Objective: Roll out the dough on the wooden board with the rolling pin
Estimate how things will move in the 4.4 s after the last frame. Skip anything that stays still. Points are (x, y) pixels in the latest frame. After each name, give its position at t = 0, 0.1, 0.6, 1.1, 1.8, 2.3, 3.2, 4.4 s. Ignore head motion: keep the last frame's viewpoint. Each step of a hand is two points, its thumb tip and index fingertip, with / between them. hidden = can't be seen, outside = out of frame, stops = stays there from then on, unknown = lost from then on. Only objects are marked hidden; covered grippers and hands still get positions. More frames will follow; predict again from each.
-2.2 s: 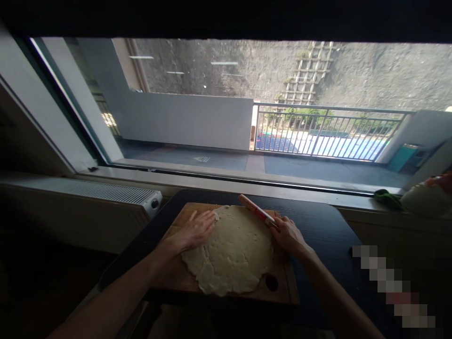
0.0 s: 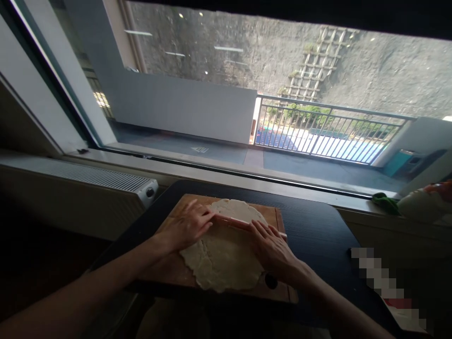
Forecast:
wooden rolling pin with red and white label: (239, 224) (235, 220) (204, 234) (203, 233) (210, 242) (234, 261) (233, 276) (236, 229)
left hand: (213, 221)/(219, 213) (207, 227)/(216, 213) (189, 218)/(194, 209) (190, 230)/(187, 214) (210, 221)/(206, 207) (221, 250)/(223, 232) (214, 275)/(220, 250) (239, 204)/(233, 193)
right hand: (252, 238)/(247, 219) (257, 238)/(247, 227) (211, 222)/(210, 215) (213, 231)/(218, 216) (240, 244)/(231, 240) (255, 283)/(253, 252) (257, 335)/(256, 282) (259, 214)/(264, 205)

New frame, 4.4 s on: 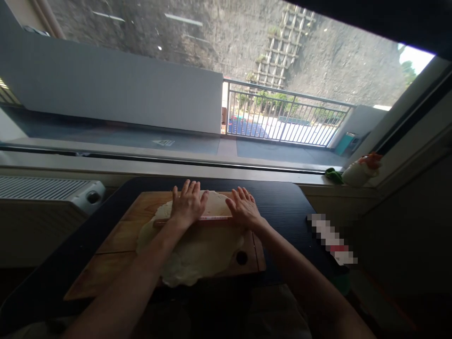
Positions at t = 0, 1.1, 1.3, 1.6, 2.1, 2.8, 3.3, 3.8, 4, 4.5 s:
wooden rolling pin with red and white label: (205, 221) (203, 235) (206, 218) (206, 222) (214, 220) (251, 218) (249, 212) (246, 207) (246, 212) (247, 214)
left hand: (206, 195)/(199, 184) (212, 221)/(211, 204) (212, 198)/(206, 188) (212, 211)/(209, 197) (214, 201)/(211, 191) (241, 208)/(240, 195) (244, 201)/(242, 189) (242, 195)/(241, 186) (239, 196)/(239, 188) (239, 202)/(241, 192)
right hand: (227, 202)/(233, 193) (228, 226)/(226, 209) (231, 195)/(236, 188) (227, 215)/(230, 200) (244, 209)/(247, 218) (265, 221)/(267, 207) (263, 211)/(266, 202) (262, 205)/(265, 197) (261, 211)/(260, 203) (261, 216)/(258, 205)

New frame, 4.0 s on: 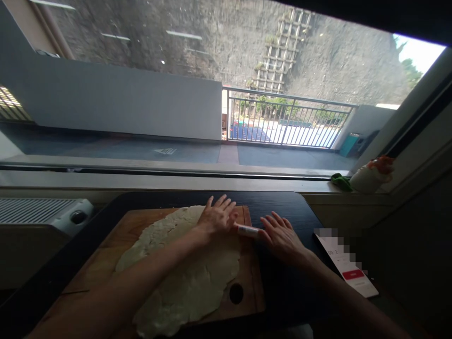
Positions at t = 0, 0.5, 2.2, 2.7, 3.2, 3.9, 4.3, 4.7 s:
wooden rolling pin with red and white label: (244, 231) (245, 234) (234, 214) (230, 217) (231, 223) (230, 224) (222, 236) (215, 250)
left hand: (236, 213)/(236, 202) (236, 220)/(239, 208) (230, 198)/(227, 190) (229, 200)/(226, 192) (223, 207)/(223, 197) (215, 214)/(213, 203) (202, 238)/(201, 221) (193, 255)/(196, 236)
right hand: (261, 230)/(261, 219) (261, 237)/(258, 222) (246, 207)/(251, 203) (244, 215)/(247, 207) (240, 226)/(245, 213) (236, 233)/(244, 215) (226, 260)/(235, 232) (230, 280)/(229, 247)

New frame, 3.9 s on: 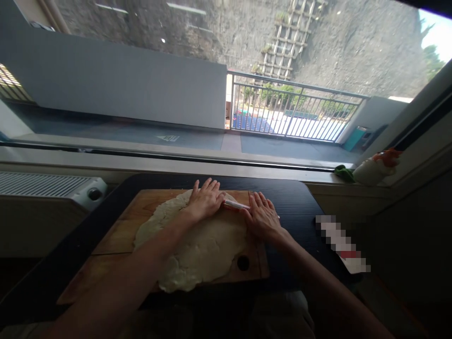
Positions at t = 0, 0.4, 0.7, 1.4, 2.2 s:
wooden rolling pin with red and white label: (236, 205) (228, 215) (223, 225) (197, 220) (207, 252)
left hand: (222, 195)/(220, 186) (211, 215)/(209, 200) (203, 229)/(205, 213) (187, 225)/(187, 211) (204, 279)/(207, 252)
right hand: (242, 213)/(249, 198) (233, 235)/(241, 211) (237, 250)/(235, 224) (207, 203)/(204, 196) (237, 253)/(231, 231)

